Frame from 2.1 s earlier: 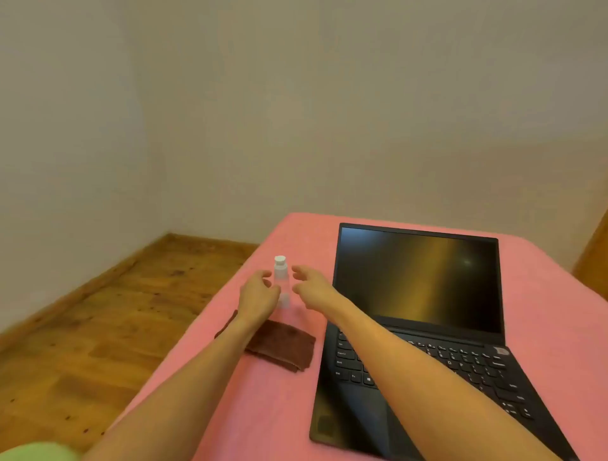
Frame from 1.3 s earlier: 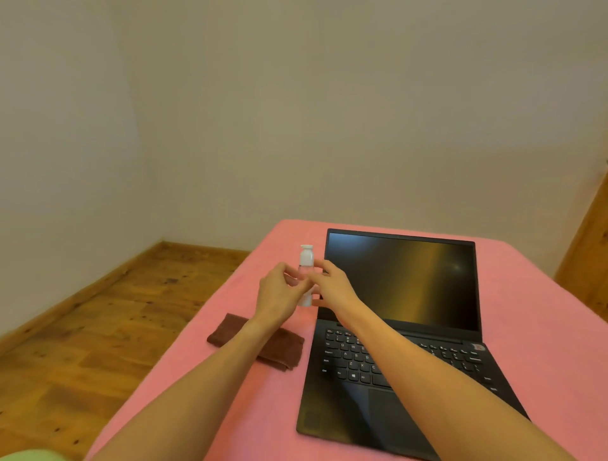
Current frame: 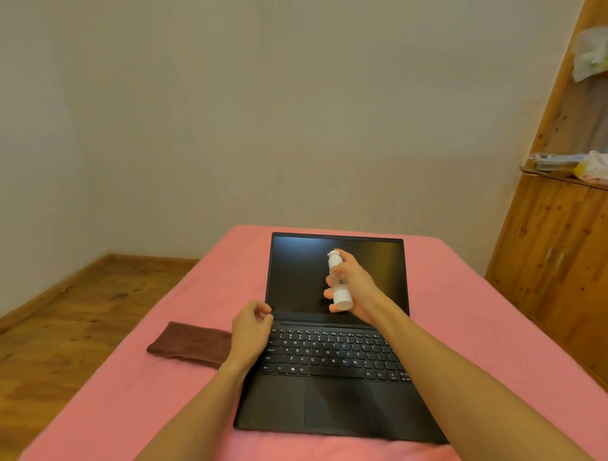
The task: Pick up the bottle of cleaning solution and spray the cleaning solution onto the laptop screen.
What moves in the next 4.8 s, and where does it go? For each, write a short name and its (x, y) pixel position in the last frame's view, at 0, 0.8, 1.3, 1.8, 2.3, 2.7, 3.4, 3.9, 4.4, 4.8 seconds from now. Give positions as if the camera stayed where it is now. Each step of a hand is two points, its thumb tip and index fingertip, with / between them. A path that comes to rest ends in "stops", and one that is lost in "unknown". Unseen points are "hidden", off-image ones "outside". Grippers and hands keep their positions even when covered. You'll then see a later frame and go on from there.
small clear spray bottle: (339, 279) (322, 250) (319, 252) (319, 249) (338, 248) (349, 246) (373, 247) (384, 249) (399, 252) (408, 252)
right hand: (330, 274)/(329, 253) (318, 254)/(317, 228) (314, 255)/(315, 231) (314, 253)/(318, 231) (333, 252)/(337, 230) (344, 250)/(348, 227) (368, 253)/(370, 229) (382, 255)/(380, 230) (394, 257)/(394, 236) (403, 259)/(402, 235)

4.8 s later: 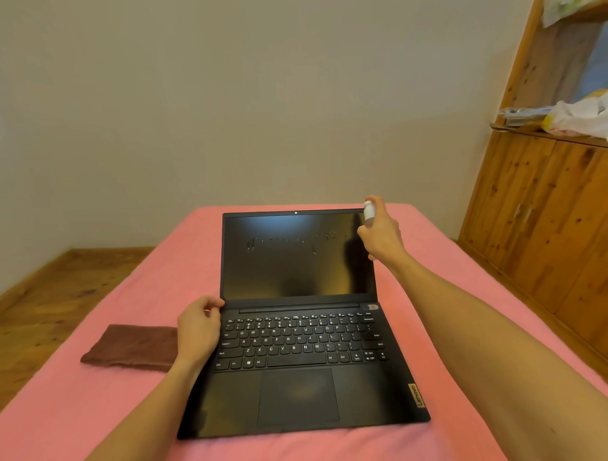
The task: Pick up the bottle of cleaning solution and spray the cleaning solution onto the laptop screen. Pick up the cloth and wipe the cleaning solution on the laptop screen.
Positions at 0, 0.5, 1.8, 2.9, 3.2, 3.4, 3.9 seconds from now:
small clear spray bottle: (370, 222) (375, 224) (181, 269) (168, 284) stops
brown cloth: (134, 347) (134, 347) (134, 347) (144, 336) (178, 301) (215, 291) (242, 296)
left hand: (213, 309)/(223, 304) (213, 308)/(223, 303) (187, 279)/(180, 274) (151, 315)/(152, 316) (188, 276)/(184, 277) (217, 271)/(214, 274) (232, 287)/(235, 284)
right hand: (367, 230)/(364, 204) (372, 231)/(372, 203) (181, 269)/(181, 234) (174, 320)/(180, 320) (212, 283)/(215, 277) (238, 277)/(236, 268) (255, 281)/(255, 278)

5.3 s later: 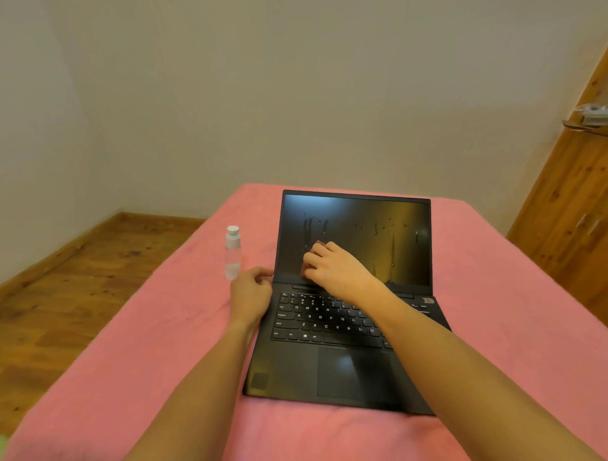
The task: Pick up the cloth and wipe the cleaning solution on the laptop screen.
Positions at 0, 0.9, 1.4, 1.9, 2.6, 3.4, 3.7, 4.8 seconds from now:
brown cloth: (312, 259) (373, 263) (396, 270) (408, 278) (403, 279) (372, 275) (357, 274) (411, 275)
right hand: (324, 278)/(311, 269) (385, 283)/(379, 277) (411, 283)/(405, 281) (422, 295)/(411, 281) (419, 289)/(409, 282) (388, 280)/(378, 276) (370, 279)/(361, 276) (429, 281)/(424, 273)

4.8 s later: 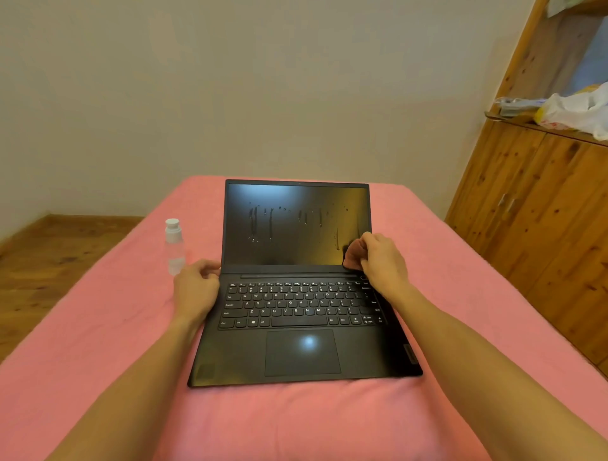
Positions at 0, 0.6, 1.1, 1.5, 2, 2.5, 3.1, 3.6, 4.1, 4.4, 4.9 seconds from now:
brown cloth: (354, 255) (324, 254) (295, 253) (269, 244) (240, 215) (228, 182) (226, 194) (229, 224) (228, 255) (226, 262) (242, 186)
left hand: (211, 281)/(223, 267) (210, 280)/(224, 266) (211, 282)/(225, 267) (211, 281)/(225, 267) (219, 269)/(227, 262) (224, 278)/(231, 269) stops
right hand: (370, 260)/(365, 252) (337, 252)/(335, 245) (304, 249)/(303, 239) (277, 243)/(277, 231) (253, 217)/(251, 204) (240, 179)/(238, 175) (243, 203)/(234, 193) (241, 228)/(237, 222) (234, 260)/(234, 256) (237, 269)/(239, 270) (253, 189)/(244, 190)

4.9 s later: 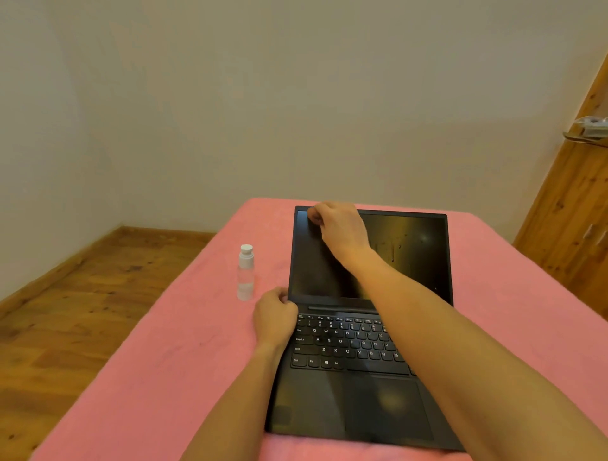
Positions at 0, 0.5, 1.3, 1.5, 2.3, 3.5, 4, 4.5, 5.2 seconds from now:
brown cloth: (314, 215) (312, 232) (310, 276) (310, 285) (327, 212) (327, 282) (321, 296) (327, 246) (344, 241)
right hand: (326, 218)/(316, 219) (327, 243)/(316, 240) (326, 285)/(313, 280) (328, 297)/(318, 296) (342, 217)/(332, 219) (344, 295)/(337, 297) (331, 300)/(328, 304) (346, 259)/(335, 259) (360, 247)/(350, 250)

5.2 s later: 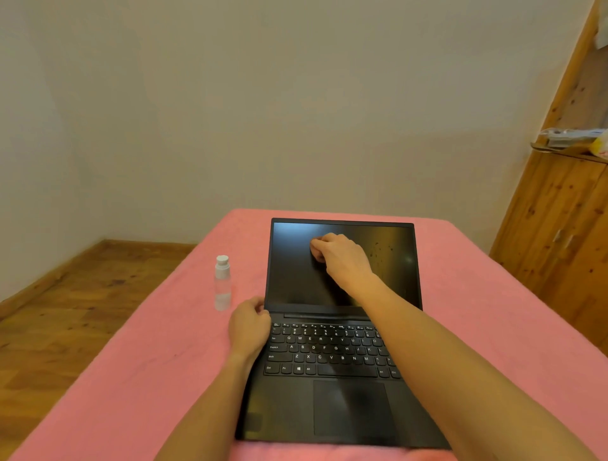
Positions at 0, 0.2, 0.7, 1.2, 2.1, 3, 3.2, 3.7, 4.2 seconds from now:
brown cloth: (317, 250) (317, 260) (316, 291) (316, 305) (332, 235) (336, 290) (336, 300) (336, 307) (346, 246)
left hand: (264, 316)/(276, 304) (264, 316)/(276, 306) (264, 317)/(274, 308) (267, 316)/(277, 305) (264, 316)/(276, 303) (264, 316)/(275, 305) (264, 315)/(274, 304) (264, 316)/(275, 304) (265, 308)/(275, 291)
right hand: (332, 255)/(323, 258) (331, 267)/(321, 269) (333, 306)/(327, 309) (328, 307)/(320, 311) (357, 244)/(342, 246) (353, 303)/(350, 307) (353, 311)/(351, 317) (347, 313)/(345, 318) (366, 257)/(353, 258)

